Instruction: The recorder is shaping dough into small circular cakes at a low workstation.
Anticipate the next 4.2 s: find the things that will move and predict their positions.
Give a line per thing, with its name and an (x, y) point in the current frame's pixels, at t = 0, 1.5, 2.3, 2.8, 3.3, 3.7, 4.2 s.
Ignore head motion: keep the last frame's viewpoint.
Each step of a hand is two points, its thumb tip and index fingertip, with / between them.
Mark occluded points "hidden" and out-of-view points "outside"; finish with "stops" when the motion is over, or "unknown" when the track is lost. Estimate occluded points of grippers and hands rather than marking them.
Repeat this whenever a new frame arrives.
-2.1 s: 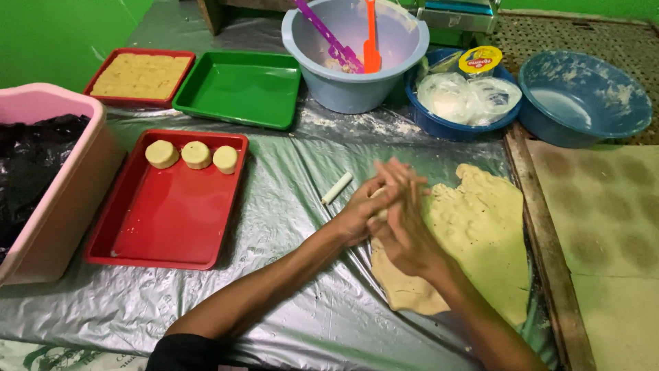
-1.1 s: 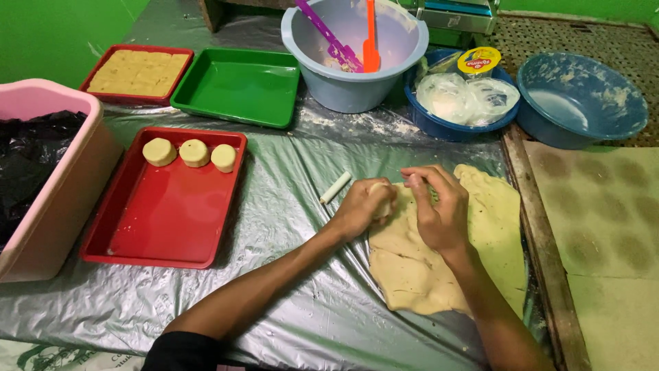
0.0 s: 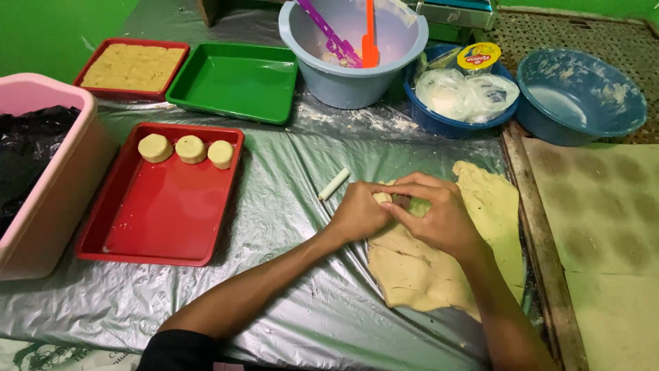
small round dough cake: (382, 200) (388, 202) (395, 206) (404, 214) (391, 205) (380, 197) (375, 218)
left hand: (395, 208)/(401, 195) (392, 193)/(395, 211) (361, 158)/(414, 179) (381, 166)/(416, 170) (405, 176)/(403, 203) (370, 153)/(393, 175) (364, 158)/(396, 159)
right hand: (389, 205)/(385, 195) (446, 211)/(438, 207) (372, 199)/(385, 174) (409, 184)/(400, 212) (382, 196)/(409, 153) (365, 215)/(375, 159) (368, 216)/(371, 148)

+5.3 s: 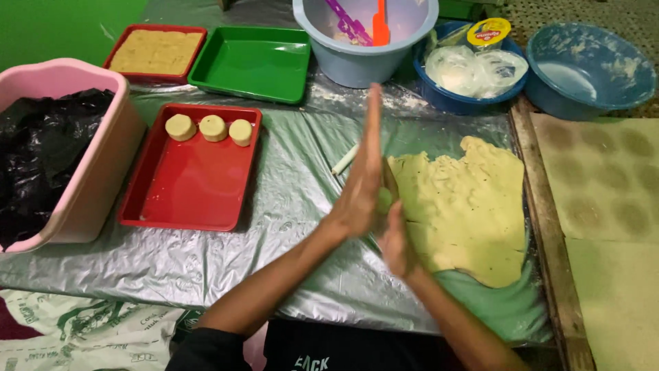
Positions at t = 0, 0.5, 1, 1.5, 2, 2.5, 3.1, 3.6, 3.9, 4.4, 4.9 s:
small round dough cake: (384, 200) (389, 210) (374, 207) (370, 203) (366, 210) (365, 206) (375, 175) (374, 184) (375, 189) (382, 198) (380, 194)
left hand: (373, 164)/(372, 90) (382, 195)/(385, 132) (351, 164)/(373, 120) (345, 152)/(360, 113) (348, 163)/(348, 123) (351, 151)/(353, 117) (385, 165)/(391, 154) (387, 193)/(368, 149) (387, 198)/(367, 142) (386, 199)/(368, 149) (392, 208)/(373, 150)
right hand: (406, 197)/(365, 180) (407, 181)/(395, 151) (381, 209)/(384, 160) (370, 221)/(380, 158) (376, 246)/(379, 168) (352, 226)/(366, 162) (362, 191)/(379, 165) (372, 190)/(370, 170) (368, 210)/(362, 164) (360, 214)/(363, 166) (374, 213)/(363, 178)

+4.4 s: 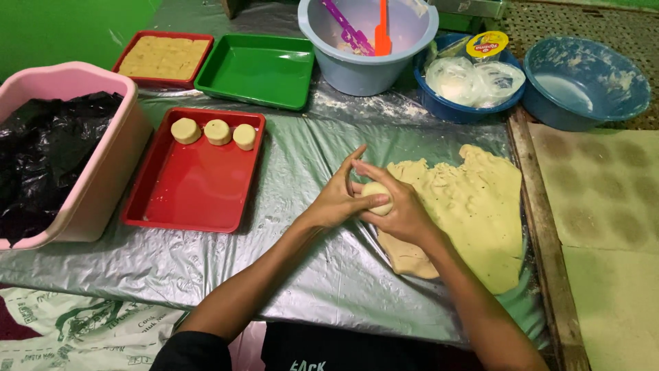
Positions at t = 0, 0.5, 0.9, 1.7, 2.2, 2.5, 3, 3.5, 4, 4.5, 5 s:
small round dough cake: (376, 198) (374, 194) (374, 200) (374, 191) (377, 199) (373, 201) (376, 200) (373, 197) (371, 188) (370, 181) (370, 197)
left hand: (380, 199)/(362, 149) (386, 208)/(367, 150) (386, 201)/(372, 152) (378, 201)/(357, 149) (383, 206)/(361, 149) (380, 195)/(363, 152) (386, 211)/(365, 150) (377, 189)/(362, 152) (384, 192)/(385, 185) (377, 186)/(378, 189) (384, 193)/(383, 195)
right hand: (354, 215)/(357, 166) (368, 213)/(357, 179) (357, 214)/(361, 186) (366, 214)/(366, 176) (358, 216)/(359, 184) (353, 219)/(355, 182) (360, 214)/(357, 188) (357, 218)/(353, 178) (368, 199)/(372, 173) (365, 199)/(379, 173) (354, 215)/(355, 176)

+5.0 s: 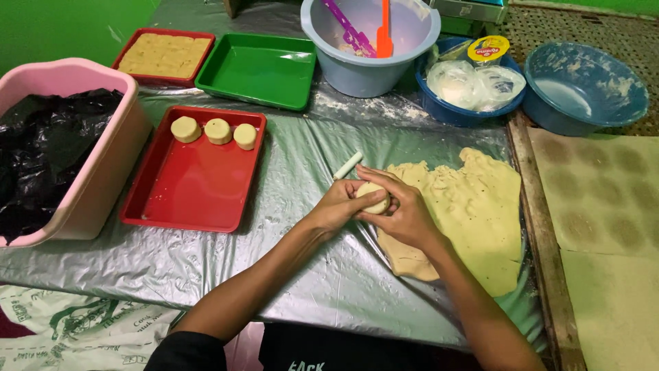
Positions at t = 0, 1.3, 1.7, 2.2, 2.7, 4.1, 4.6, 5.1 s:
small round dough cake: (372, 198) (373, 196) (375, 198) (380, 198) (378, 201) (379, 207) (377, 210) (357, 152)
left hand: (386, 194)/(384, 195) (378, 189)/(366, 156) (389, 207)/(379, 159) (382, 201)/(370, 153) (387, 203)/(377, 161) (384, 198)/(375, 161) (390, 216)/(371, 169) (372, 228)/(384, 219)
right hand: (355, 216)/(357, 176) (364, 216)/(360, 179) (364, 221)/(367, 179) (366, 219)/(377, 182) (362, 225)/(367, 186) (366, 233)/(365, 194) (379, 233)/(366, 200) (360, 183)/(342, 138)

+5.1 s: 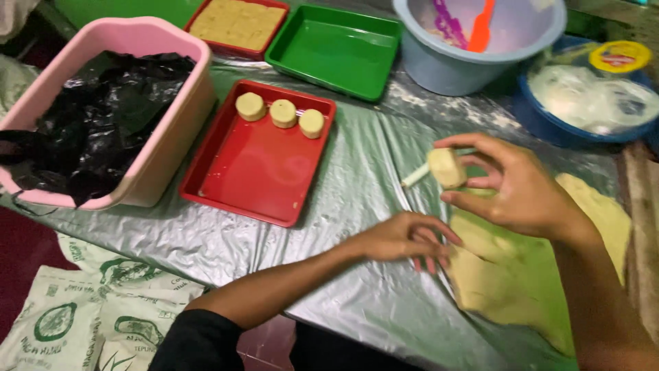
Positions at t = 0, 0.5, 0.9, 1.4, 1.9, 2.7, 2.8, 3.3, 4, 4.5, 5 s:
small round dough cake: (446, 167) (249, 128) (233, 128) (238, 126) stops
small lump of yellow dough: hidden hidden hidden hidden hidden (505, 198) (505, 198) (512, 194) (560, 185) (541, 192) (491, 201)
left hand: (443, 253)/(456, 245) (434, 294)/(443, 286) (433, 292)/(445, 285) (433, 291)/(444, 281) (443, 273)/(456, 260) (500, 185)/(497, 172) (500, 186)/(497, 173) (502, 186)/(506, 182) (503, 195)/(510, 186) (495, 176)/(508, 163) (533, 178)/(527, 201)
right hand: (447, 205)/(437, 150) (249, 139)/(244, 115) (228, 142)/(228, 112) (270, 133)/(263, 121) (507, 188)/(503, 177) (493, 206)/(496, 182) (497, 209)/(496, 184) (496, 188)/(505, 197) (581, 162)/(562, 190) (569, 192)/(539, 174) (487, 208)/(510, 170)

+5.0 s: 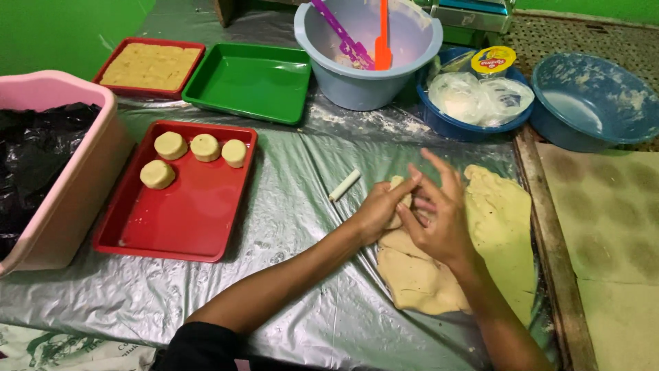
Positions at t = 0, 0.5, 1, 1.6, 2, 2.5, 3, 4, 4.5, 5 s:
small lump of yellow dough: (399, 198) (400, 204) (454, 207) (406, 202) (411, 200) (403, 196) (406, 199) (413, 205) (402, 198) hidden
left hand: (426, 171)/(428, 192) (410, 156)/(420, 204) (399, 170)/(451, 198) (405, 170)/(426, 158) (437, 199)/(440, 189) (428, 186)/(418, 213) (408, 170)/(447, 192) (441, 200)/(444, 194) (432, 188)/(417, 217) (413, 163)/(442, 186)
right hand: (399, 205)/(407, 168) (398, 211)/(408, 167) (427, 182)/(430, 199) (411, 208)/(400, 178) (452, 184)/(440, 150) (449, 185)/(434, 165) (418, 199)/(416, 182) (453, 185)/(445, 154) (461, 184)/(437, 173) (433, 185)/(423, 196)

